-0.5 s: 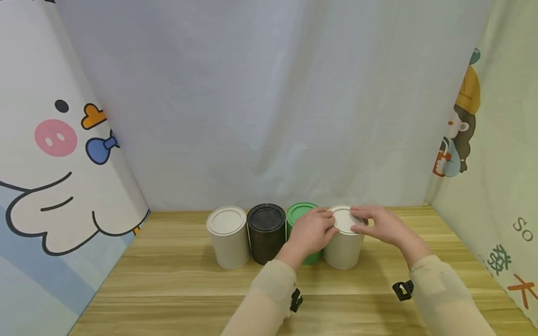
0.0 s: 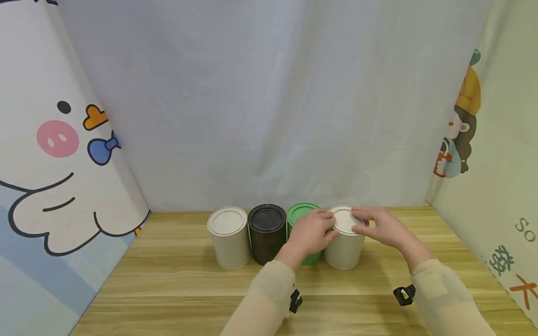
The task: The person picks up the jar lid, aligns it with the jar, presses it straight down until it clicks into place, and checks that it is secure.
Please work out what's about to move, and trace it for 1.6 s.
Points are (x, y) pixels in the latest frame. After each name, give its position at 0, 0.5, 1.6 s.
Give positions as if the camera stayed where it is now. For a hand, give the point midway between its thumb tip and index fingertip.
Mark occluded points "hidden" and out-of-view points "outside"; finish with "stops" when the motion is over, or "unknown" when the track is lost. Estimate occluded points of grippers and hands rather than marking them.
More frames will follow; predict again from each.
right hand: (342, 216) (347, 218) (347, 234)

